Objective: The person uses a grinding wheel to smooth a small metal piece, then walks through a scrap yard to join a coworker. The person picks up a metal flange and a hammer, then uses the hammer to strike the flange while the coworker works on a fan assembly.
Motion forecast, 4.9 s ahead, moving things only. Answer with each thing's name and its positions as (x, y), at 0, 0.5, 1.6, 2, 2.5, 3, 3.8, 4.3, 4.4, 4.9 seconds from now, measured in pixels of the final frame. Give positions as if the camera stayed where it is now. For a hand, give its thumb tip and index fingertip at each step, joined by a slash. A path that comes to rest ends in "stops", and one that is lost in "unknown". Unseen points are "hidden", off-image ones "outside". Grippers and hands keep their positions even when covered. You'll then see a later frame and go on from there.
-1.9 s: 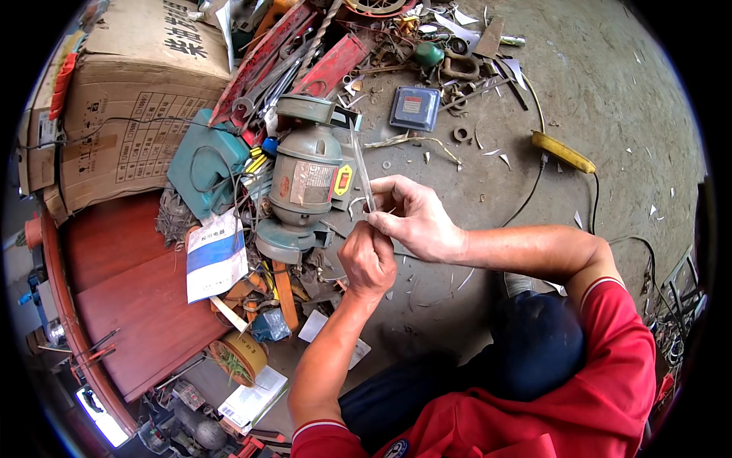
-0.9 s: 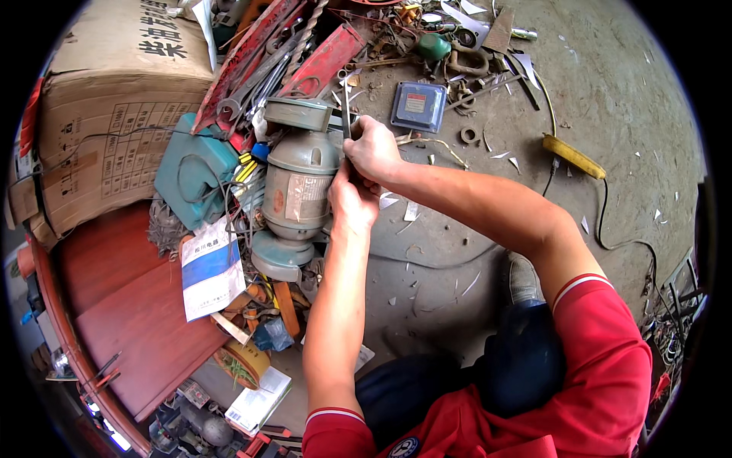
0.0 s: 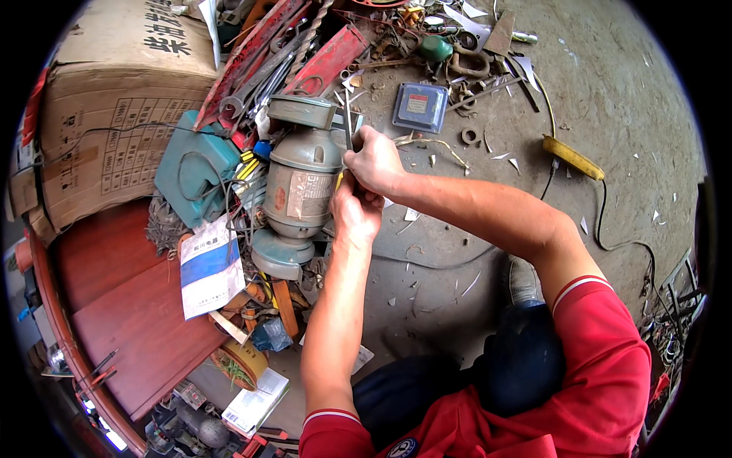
narrow steel knife blade: (349, 137) (350, 144) (353, 158) (358, 172) (358, 142) (351, 122) (351, 139) (353, 151) (352, 153) (353, 161)
left hand: (348, 168)/(358, 166) (351, 178)/(359, 183) (363, 194)/(369, 204) (371, 205)/(380, 215) (352, 177)/(363, 178) (348, 154)/(360, 148) (351, 171)/(359, 172) (357, 186)/(365, 188) (358, 187)/(365, 190) (359, 194)/(367, 199)
right hand: (352, 153)/(359, 147) (354, 165)/(359, 159) (360, 180)/(366, 173) (366, 191)/(372, 185) (359, 160)/(365, 157) (354, 139)/(360, 135) (355, 158)/(360, 153) (356, 169)/(363, 164) (356, 171)/(363, 166) (355, 180)/(365, 174)

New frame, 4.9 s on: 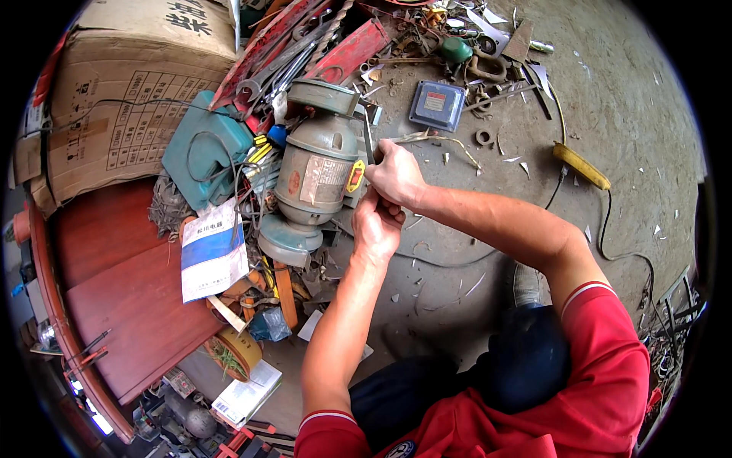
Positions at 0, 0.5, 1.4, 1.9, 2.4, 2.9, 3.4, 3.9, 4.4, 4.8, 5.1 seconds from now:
narrow steel knife blade: (369, 151) (378, 155) (368, 121) (369, 136) (368, 145) (373, 172) (371, 230) (340, 294) (348, 295) (348, 301) (351, 302)
left hand: (373, 185)/(381, 190) (379, 182)/(388, 192) (364, 151)/(375, 148) (369, 175)/(378, 174) (371, 182)/(380, 188) (387, 209)/(395, 218) (375, 282)/(371, 278) (348, 311)/(347, 285) (341, 311)/(347, 278) (325, 300)/(334, 295) (323, 301)/(334, 294)
right hand: (370, 170)/(380, 166) (383, 168)/(387, 165) (369, 137)/(377, 133) (369, 158)/(378, 152) (369, 168)/(378, 161) (381, 190)/(386, 183) (393, 234)/(386, 239) (378, 298)/(370, 315) (382, 301)/(378, 310) (382, 309)/(370, 320) (382, 309)/(372, 322)

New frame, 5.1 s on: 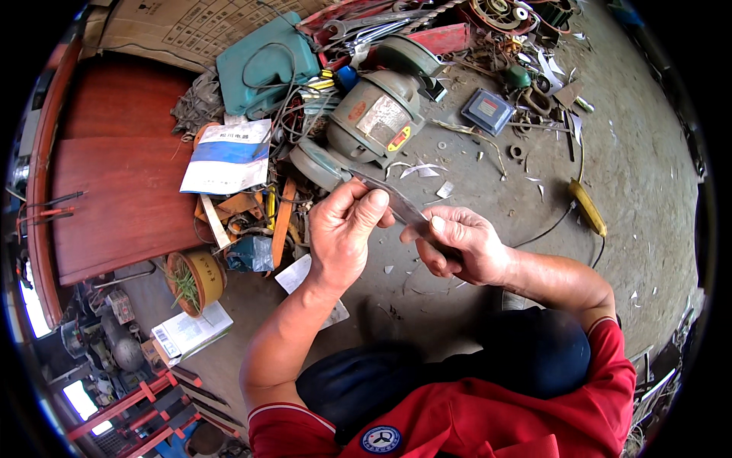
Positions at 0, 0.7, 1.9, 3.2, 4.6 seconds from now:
narrow steel knife blade: (404, 208) (404, 214) (407, 226) (435, 138) (430, 105)
left hand: (378, 196)/(385, 199) (375, 200)/(388, 185) (394, 218)/(389, 217) (429, 181)/(420, 185) (430, 134)/(424, 143)
right hand: (438, 217)/(409, 241) (425, 242)/(416, 234) (444, 235)/(409, 262) (431, 148)/(425, 149) (425, 114)/(423, 114)

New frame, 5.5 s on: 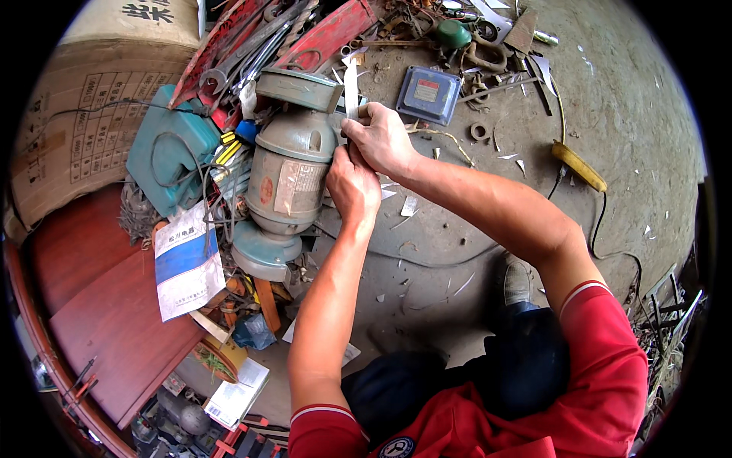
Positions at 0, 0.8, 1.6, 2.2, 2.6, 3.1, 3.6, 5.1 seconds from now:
narrow steel knife blade: (351, 106) (350, 112) (349, 128) (366, 155) (358, 149) (354, 110) (351, 112) (350, 133)
left hand: (356, 141)/(358, 158) (358, 151)/(354, 163) (359, 173)/(353, 175) (378, 196)/(378, 205) (356, 189)/(375, 203) (342, 149)/(361, 157) (344, 147)/(354, 160) (348, 174)/(359, 191)
right hand: (344, 125)/(354, 125) (342, 131)/(355, 132) (343, 152)/(356, 148) (364, 181)/(372, 175) (362, 166)/(363, 164) (355, 128)/(360, 130) (352, 127)/(355, 127) (351, 156)/(359, 151)

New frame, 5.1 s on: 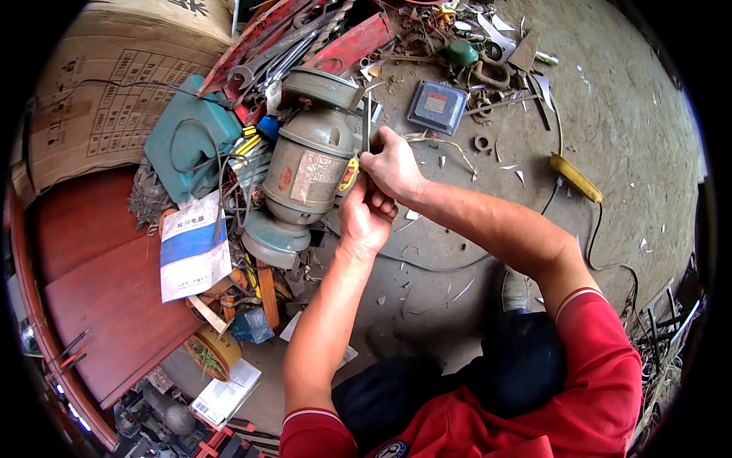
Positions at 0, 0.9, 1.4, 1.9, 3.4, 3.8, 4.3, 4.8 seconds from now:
narrow steel knife blade: (366, 135) (368, 145) (368, 150) (371, 149) (369, 115) (368, 109) (367, 113) (368, 125)
left hand: (361, 172)/(371, 188) (368, 182)/(378, 197) (371, 186)/(381, 203) (376, 185)/(386, 202) (362, 151)/(378, 147) (361, 143)/(378, 133) (358, 148)/(376, 142) (365, 161)/(376, 161)
right hand: (365, 156)/(372, 152) (365, 167)/(375, 162) (363, 171)/(377, 166) (373, 170)/(381, 164) (370, 134)/(374, 131) (368, 127)/(372, 123) (366, 134)/(371, 131) (369, 144)/(375, 141)

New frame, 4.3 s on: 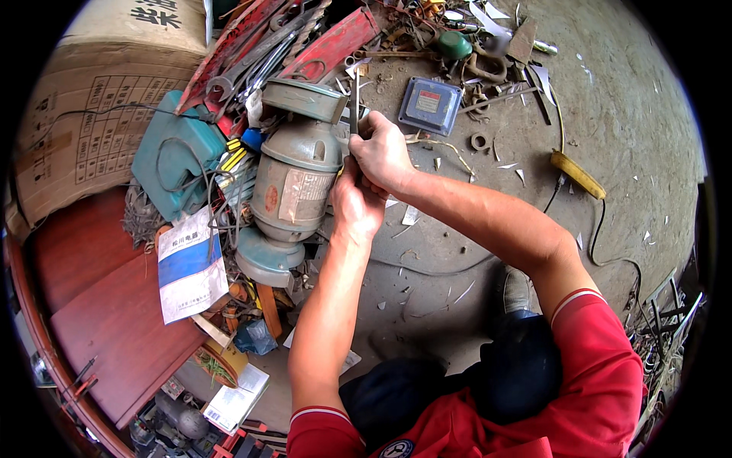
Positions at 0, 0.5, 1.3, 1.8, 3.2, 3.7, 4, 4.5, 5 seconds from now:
narrow steel knife blade: (355, 118) (356, 131) (357, 147) (358, 151) (374, 229) (396, 229) stops
left hand: (347, 156)/(366, 149) (355, 169)/(367, 170) (363, 188)/(371, 199) (366, 193)/(374, 208) (373, 269)/(364, 288) (390, 274)/(382, 296) (395, 275)/(387, 296) (400, 275)/(386, 294) (416, 282)/(405, 291)
right hand: (355, 141)/(360, 137) (358, 152)/(364, 148) (360, 171)/(367, 167) (363, 174)/(370, 170) (375, 263)/(370, 241) (393, 256)/(389, 236) (395, 254)/(392, 243) (390, 261)/(398, 242) (401, 259)/(402, 244)

